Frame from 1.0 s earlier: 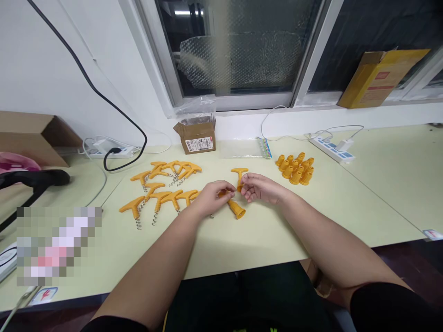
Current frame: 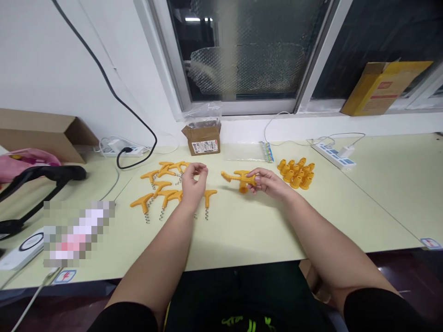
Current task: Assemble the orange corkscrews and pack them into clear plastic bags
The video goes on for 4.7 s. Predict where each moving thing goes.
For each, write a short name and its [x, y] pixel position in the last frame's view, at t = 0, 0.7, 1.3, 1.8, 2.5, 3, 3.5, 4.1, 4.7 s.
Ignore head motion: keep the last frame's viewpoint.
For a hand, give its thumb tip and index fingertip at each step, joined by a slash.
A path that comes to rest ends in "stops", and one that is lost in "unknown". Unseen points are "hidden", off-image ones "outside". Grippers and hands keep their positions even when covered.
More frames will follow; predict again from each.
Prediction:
assembled orange corkscrew: [239, 179] [258, 175] stops
orange corkscrew T-handle: [208, 198] [208, 198] [208, 198] [208, 198] [208, 198] [208, 198] [208, 196] [217, 181] [219, 179]
orange corkscrew sleeve: hidden hidden hidden hidden hidden [288, 165] [276, 161] [251, 175] [251, 177]
left hand: [205, 170]/[204, 169] [114, 215]/[86, 208] unknown
right hand: [254, 179]/[247, 178] [258, 185]/[256, 182] [259, 187]/[256, 183] [261, 183]/[259, 175] [286, 168]/[285, 167] [286, 165]/[286, 163] [274, 160]/[276, 157] [250, 179]/[251, 173] [249, 181]/[251, 175]

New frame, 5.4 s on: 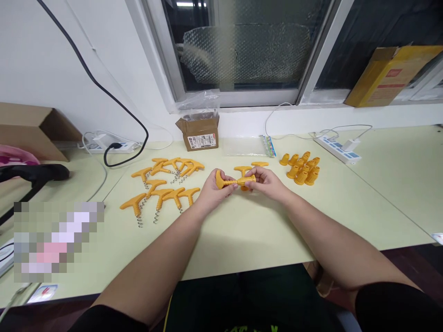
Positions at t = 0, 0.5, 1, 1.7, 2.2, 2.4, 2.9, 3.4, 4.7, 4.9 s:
orange corkscrew T-handle: [225, 182] [225, 184] [223, 183] [220, 179] [219, 179] [219, 179] [225, 164] [231, 166] [235, 168] [235, 168]
orange corkscrew sleeve: [247, 180] [248, 188] [244, 184] [241, 182] [241, 181] [241, 182] [244, 175] [239, 180] [236, 180] [236, 180]
left hand: [240, 186]/[223, 180] [240, 189]/[223, 183] [237, 186]/[220, 181] [234, 181]/[217, 179] [234, 180]/[217, 179] [233, 179]/[217, 179] [228, 174]/[221, 173] [234, 177]/[229, 172] [232, 186]/[236, 177] [231, 185]/[236, 176]
right hand: [245, 184]/[246, 179] [244, 178]/[241, 187] [244, 177]/[241, 185] [243, 189]/[243, 180] [243, 188]/[243, 179] [243, 185]/[242, 181] [242, 183]/[246, 177] [239, 189]/[236, 181] [249, 184]/[246, 172] [250, 183]/[247, 173]

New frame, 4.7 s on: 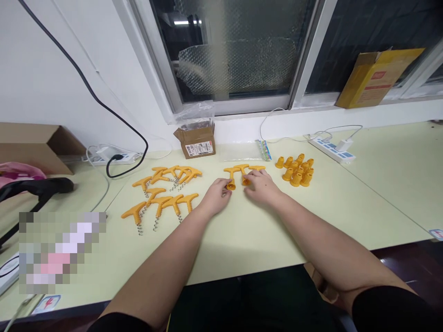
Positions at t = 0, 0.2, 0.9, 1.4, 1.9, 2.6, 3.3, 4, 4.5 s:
orange corkscrew T-handle: [188, 202] [188, 202] [190, 199] [211, 202] [216, 186] [217, 184] [221, 186] [222, 191] [219, 187]
orange corkscrew sleeve: hidden hidden [295, 168] [280, 174] [266, 165] [249, 180] [245, 185] [246, 194] [242, 189]
left hand: [229, 191]/[234, 182] [229, 190]/[233, 181] [195, 200]/[194, 195] [215, 201]/[215, 199] [220, 179]/[217, 183] [222, 180]/[216, 183] [234, 188]/[221, 184] [238, 196]/[221, 190] [233, 190]/[218, 186]
right hand: [246, 188]/[243, 177] [247, 187]/[244, 177] [291, 168]/[295, 168] [279, 174]/[283, 172] [264, 169]/[262, 163] [247, 186]/[247, 178] [240, 190]/[241, 183] [238, 185]/[238, 193] [241, 175]/[242, 191]

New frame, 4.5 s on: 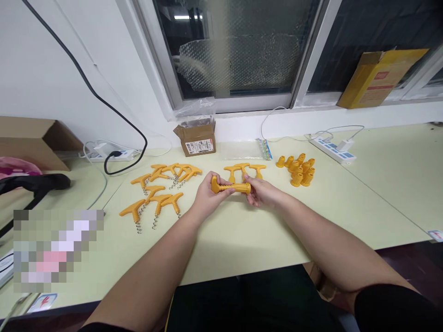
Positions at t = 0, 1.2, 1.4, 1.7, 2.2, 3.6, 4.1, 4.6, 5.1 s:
orange corkscrew T-handle: [221, 186] [235, 176] [231, 182] [225, 181] [223, 177] [272, 168] [263, 170] stops
orange corkscrew T-handle: [174, 202] [174, 202] [174, 202] [174, 202] [174, 202] [175, 200] [178, 200] [209, 197] [214, 186]
orange corkscrew sleeve: [242, 188] [253, 175] [250, 177] [246, 180] [249, 177] [278, 173] [269, 177] stops
left hand: [234, 189]/[218, 184] [221, 177]/[215, 171] [229, 185]/[224, 171] [224, 179]/[221, 171] [220, 181]/[222, 174] [182, 202]/[179, 199] [184, 206]/[183, 194] [211, 198]/[209, 191] [214, 180]/[213, 181]
right hand: [242, 174]/[242, 190] [253, 167]/[257, 173] [248, 175]/[251, 174] [245, 185]/[247, 180] [248, 181]/[250, 177] [272, 177]/[276, 175] [263, 177]/[263, 174] [293, 170]/[300, 170] [290, 177]/[295, 173]

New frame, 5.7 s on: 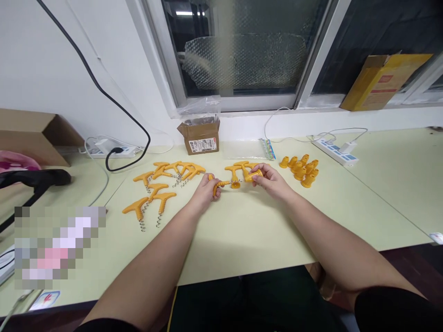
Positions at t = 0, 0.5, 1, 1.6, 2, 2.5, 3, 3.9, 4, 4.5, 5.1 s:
orange corkscrew T-handle: [217, 184] [223, 184] [228, 188] [225, 187] [222, 181] [221, 181] [221, 180] [224, 167] [223, 166] [224, 175] [223, 173]
orange corkscrew sleeve: [254, 175] [246, 185] [251, 189] [247, 187] [243, 182] [243, 183] [243, 182] [234, 181] [230, 183] [224, 187] [224, 186]
left hand: [221, 180]/[213, 179] [231, 182]/[221, 182] [240, 193]/[227, 190] [237, 190]/[222, 186] [233, 183]/[221, 176] [232, 184]/[222, 183] [231, 181]/[221, 179] [233, 183]/[224, 177] [229, 184]/[221, 177] [225, 184]/[223, 181] [207, 175]/[205, 162]
right hand: [253, 178]/[253, 173] [245, 190]/[244, 183] [246, 175]/[246, 190] [246, 175]/[249, 186] [245, 186]/[246, 181] [245, 186]/[245, 183] [243, 189]/[244, 181] [237, 199]/[232, 183] [239, 201]/[231, 186] [248, 189]/[244, 181] [283, 164]/[285, 160]

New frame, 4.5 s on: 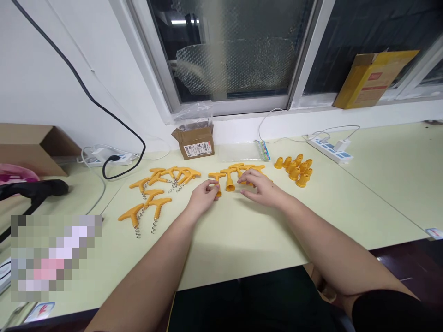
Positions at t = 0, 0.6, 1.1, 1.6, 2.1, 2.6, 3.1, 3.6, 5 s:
orange corkscrew T-handle: [192, 174] [193, 173] [194, 177] [192, 171] [207, 179] [211, 183] [217, 187] [219, 192] [226, 193]
orange corkscrew sleeve: hidden hidden [295, 167] [284, 165] [253, 182] [249, 187] [242, 185] [242, 193] [253, 207]
left hand: [220, 187]/[219, 185] [202, 179]/[200, 167] [196, 182]/[193, 170] [197, 172]/[187, 162] [212, 180]/[208, 176] [218, 184]/[212, 182] [228, 188]/[219, 187] [236, 196]/[220, 191] [237, 204]/[233, 193]
right hand: [243, 192]/[238, 184] [278, 165]/[280, 161] [292, 173]/[294, 168] [281, 168]/[283, 163] [249, 179]/[248, 173] [241, 192]/[248, 184] [240, 191]/[238, 184] [236, 188]/[239, 193] [249, 201]/[241, 202]

